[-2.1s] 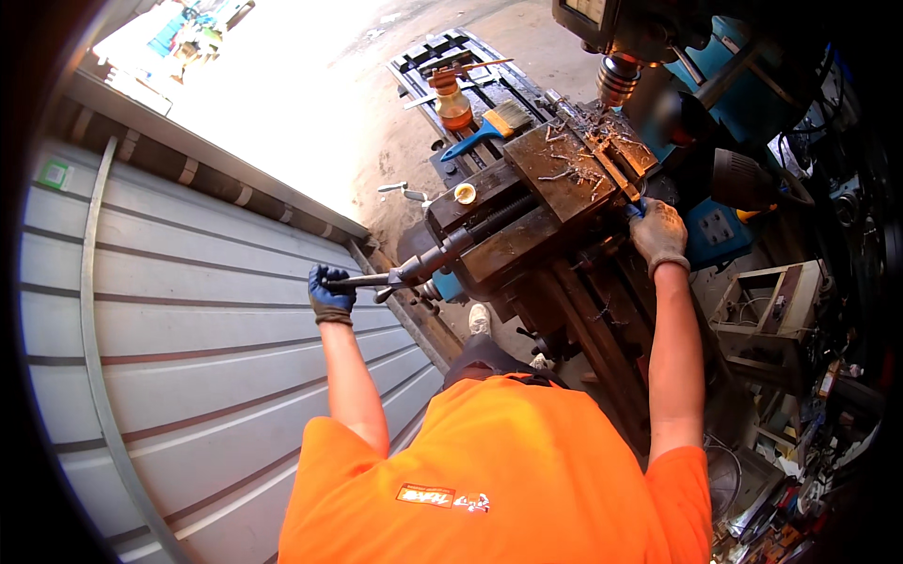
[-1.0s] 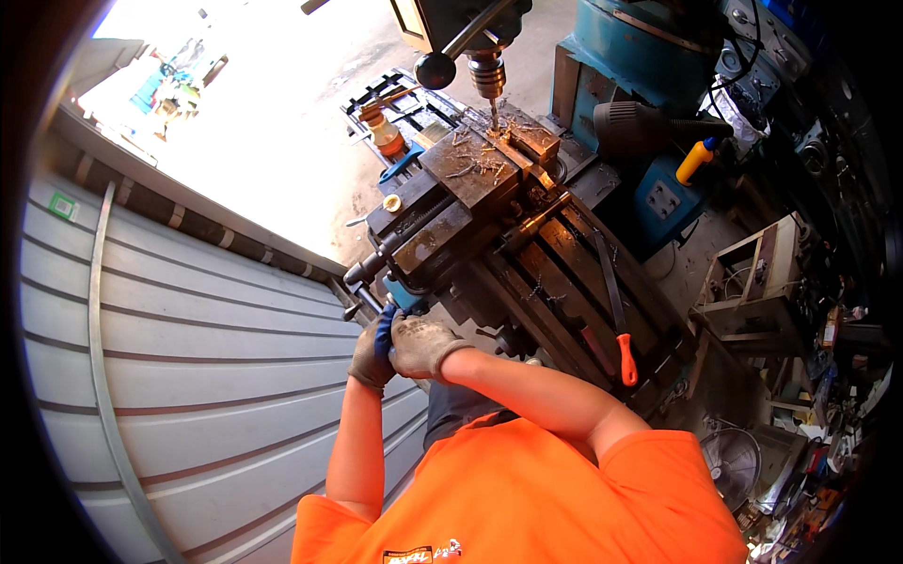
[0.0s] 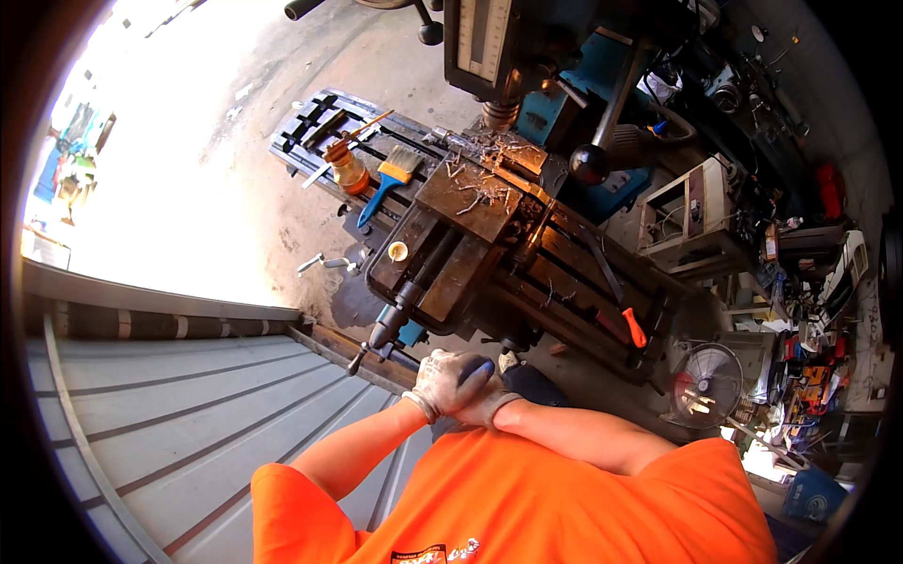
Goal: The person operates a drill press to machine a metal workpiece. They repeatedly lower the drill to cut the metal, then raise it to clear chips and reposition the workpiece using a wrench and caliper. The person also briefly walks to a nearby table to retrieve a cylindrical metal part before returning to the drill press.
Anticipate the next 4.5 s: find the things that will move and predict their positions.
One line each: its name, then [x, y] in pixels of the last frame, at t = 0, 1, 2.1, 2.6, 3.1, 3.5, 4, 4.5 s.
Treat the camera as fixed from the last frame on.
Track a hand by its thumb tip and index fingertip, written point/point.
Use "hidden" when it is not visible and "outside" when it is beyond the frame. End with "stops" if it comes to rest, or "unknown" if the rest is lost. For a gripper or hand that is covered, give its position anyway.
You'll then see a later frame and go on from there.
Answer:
steel vise crank handle: [405, 360] [409, 366] [401, 367] [392, 357] [408, 362] [409, 366] [434, 363] [456, 363]
left hand: [487, 371]/[485, 366] [488, 373]/[469, 376] [487, 372]/[465, 377] [483, 357]/[470, 350] [490, 356]/[480, 346] [495, 356]/[486, 350] [534, 342]/[534, 329] [521, 271]/[515, 238]
right hand: [443, 400]/[441, 385] [452, 407]/[451, 387] [446, 402]/[448, 382] [455, 394]/[454, 381] [524, 364]/[520, 345] [546, 366]/[539, 347] [572, 367]/[571, 350] [573, 361]/[574, 348]

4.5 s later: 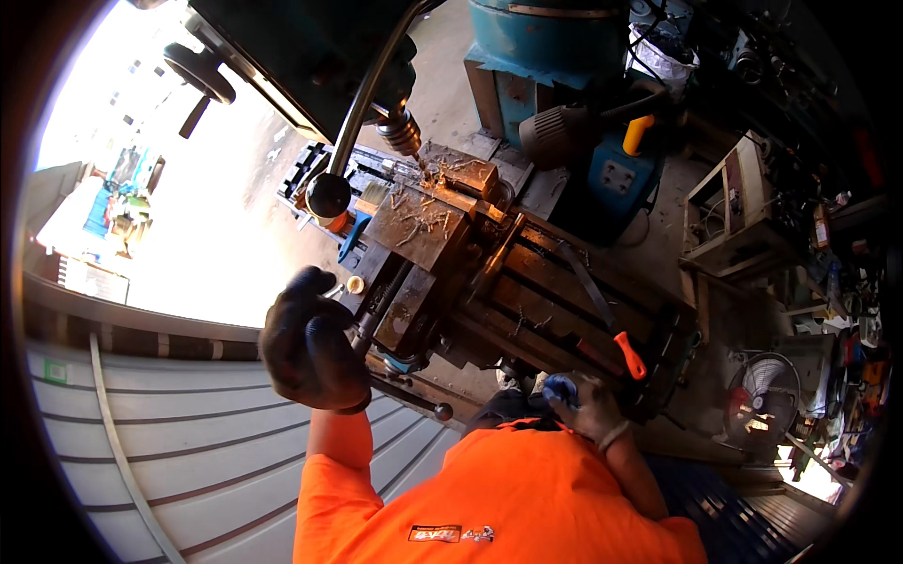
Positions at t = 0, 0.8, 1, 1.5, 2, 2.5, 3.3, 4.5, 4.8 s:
drill feed lever with black ball knob: [361, 106] [373, 94] [370, 93] [375, 96] [363, 96] [391, 97] [489, 78] hidden hidden
left hand: [329, 312]/[323, 280] [376, 152]/[368, 116] [378, 158]/[374, 117] [378, 152]/[376, 111] [376, 149]/[362, 111] [393, 183]/[361, 101] [355, 247]/[344, 211] [656, 342]/[655, 320] [692, 327]/[687, 304]
right hand: [547, 397]/[553, 382] [530, 388]/[534, 374] [530, 386]/[534, 372] [512, 271]/[525, 250] [497, 224]/[495, 225] [499, 221]/[495, 219] [494, 229]/[501, 216] [721, 397]/[726, 371] [770, 390]/[774, 373]

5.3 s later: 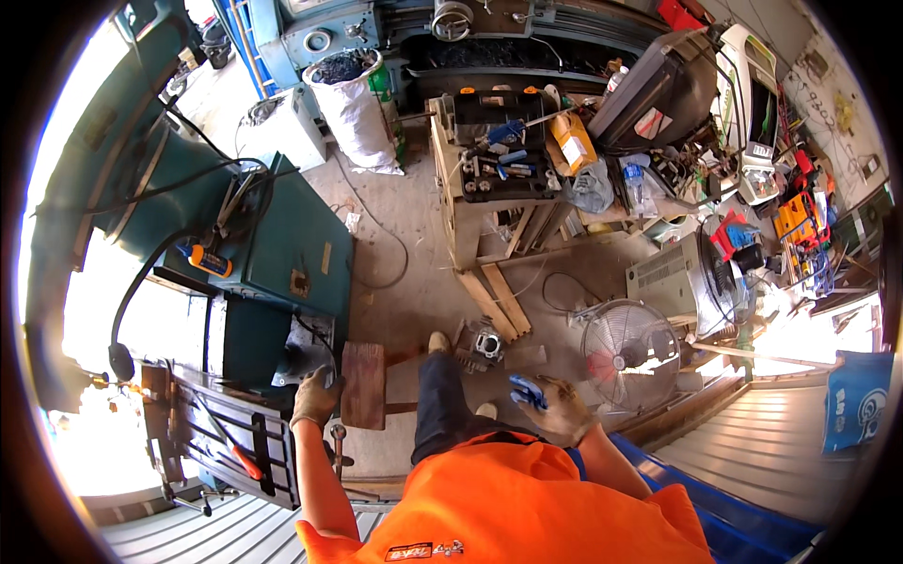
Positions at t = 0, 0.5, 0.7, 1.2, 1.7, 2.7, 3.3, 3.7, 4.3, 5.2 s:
cylindrical steel shaft: hidden hidden hidden hidden hidden hidden hidden [456, 18] [453, 56] [501, 266]
left hand: [340, 379]/[327, 364] [356, 258]/[348, 253] [349, 201]/[345, 198] [339, 165]/[334, 169] [363, 106]/[359, 112] [449, 2]/outside outside [455, 2]/[461, 2] [453, 36]/[459, 45] [530, 254]/[522, 271]
right hand: [515, 403]/[518, 379] [455, 249]/[459, 235] [442, 196]/[452, 191] [396, 133]/[406, 131] [410, 129]/[418, 136] [402, 155]/[403, 168] [393, 133]/[392, 150] [419, 129]/[420, 144] [442, 157]/[447, 173] [466, 262]/[471, 274]

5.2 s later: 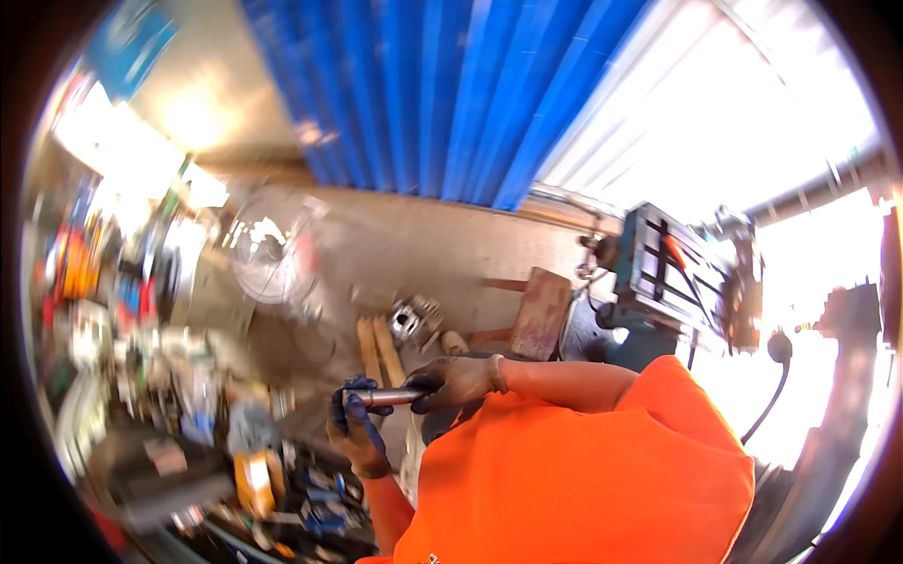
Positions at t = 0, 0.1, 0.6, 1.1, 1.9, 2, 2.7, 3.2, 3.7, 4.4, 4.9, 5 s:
cylindrical steel shaft: [382, 398] [402, 344] [480, 182] [538, 112] [695, 212] [705, 215] [751, 295] [750, 323] [747, 326] [734, 332] [740, 327] [741, 326]
left hand: [349, 400]/[362, 385] [363, 336]/[380, 327] [465, 138]/[479, 157] [552, 81]/[552, 104] [692, 199]/[684, 220] [698, 203]/[696, 224] [756, 248]/[768, 262] [696, 202]/[700, 215] [700, 195]/[700, 201] [698, 184]/[698, 186] stops
right hand: [418, 413]/[414, 399] [436, 371]/[432, 356] [488, 222]/[483, 227] [524, 124]/[514, 137] [667, 184]/[661, 195] [671, 201]/[667, 216] [747, 293]/[738, 292] [745, 324]/[738, 320] [742, 323]/[735, 318] [732, 324]/[717, 323] [737, 320]/[722, 320] [739, 318]/[722, 318]

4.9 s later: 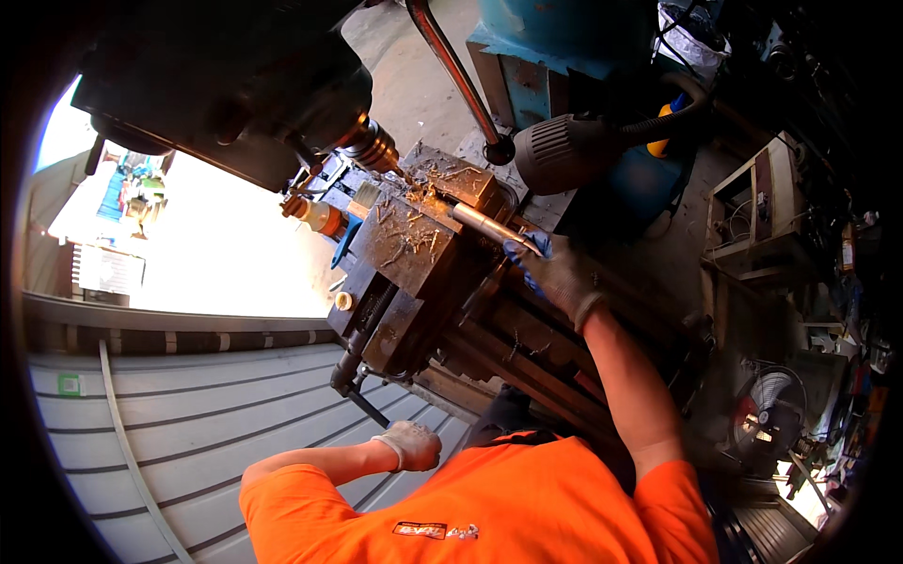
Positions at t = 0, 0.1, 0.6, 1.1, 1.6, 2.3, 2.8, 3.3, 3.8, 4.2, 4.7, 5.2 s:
steel vise crank handle: [371, 410] [371, 411] [372, 411] [368, 410] [345, 414] [335, 409] [292, 379] [295, 384] [304, 398] [296, 403] [357, 386] [353, 392]
cylindrical steel shaft: [492, 228] [492, 230] [489, 228] [506, 280] [513, 275] [509, 221] [492, 222] [485, 218] [483, 218] [483, 217] [479, 218] [494, 222]
left hand: [431, 456]/[426, 454] [431, 458]/[426, 456] [428, 459]/[424, 455] [421, 463]/[416, 457] [381, 487]/[364, 478] [344, 440]/[347, 435] [235, 350]/[235, 338] [234, 366]/[234, 353] [263, 399]/[265, 391] [242, 383]/[242, 376] [379, 410]/[384, 400] [475, 196]/[459, 154]
right hand: [510, 245]/[523, 258] [510, 247]/[525, 260] [508, 246]/[519, 261] [536, 304]/[527, 306] [539, 301]/[536, 309] [533, 250]/[533, 254] [510, 241]/[517, 239] [496, 235]/[511, 246] [496, 233]/[512, 244] [495, 230]/[512, 247] [493, 232]/[507, 243] [493, 224]/[509, 234]

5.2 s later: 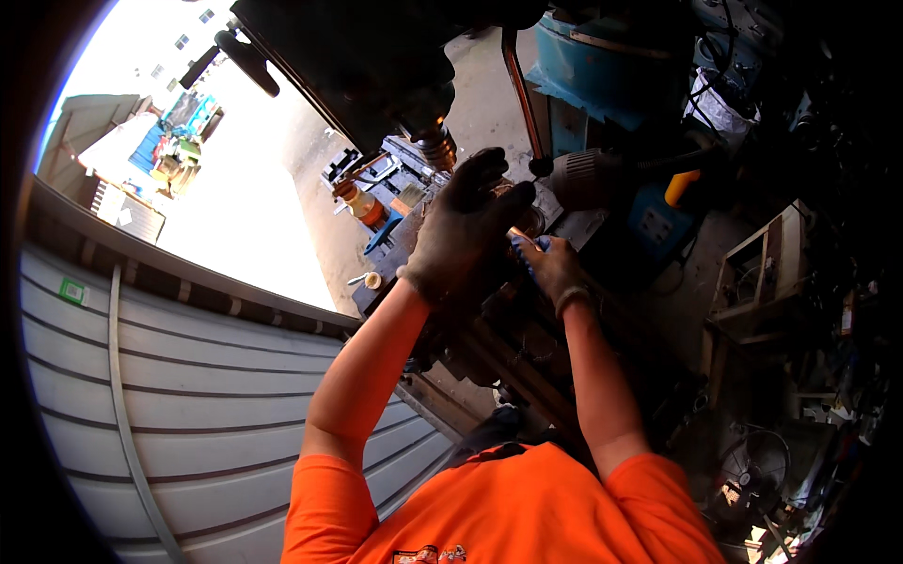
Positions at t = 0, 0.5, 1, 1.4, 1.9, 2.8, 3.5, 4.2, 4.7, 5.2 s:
drill feed lever with black ball knob: [525, 102] [412, 144] [414, 153] [442, 121] [357, 128] [364, 143] stops
cylindrical steel shaft: [519, 238] [507, 228] [508, 225] [511, 227] [507, 227] [512, 225] [510, 220] [507, 224] stops
left hand: [513, 201]/[504, 168] [417, 194]/[434, 195] [419, 194]/[438, 185] [459, 181]/[457, 188] [362, 173]/[361, 156] [334, 372]/[343, 368] [392, 360]/[392, 361] [397, 379]/[394, 368] [365, 360]/[373, 352] [381, 364]/[384, 359]

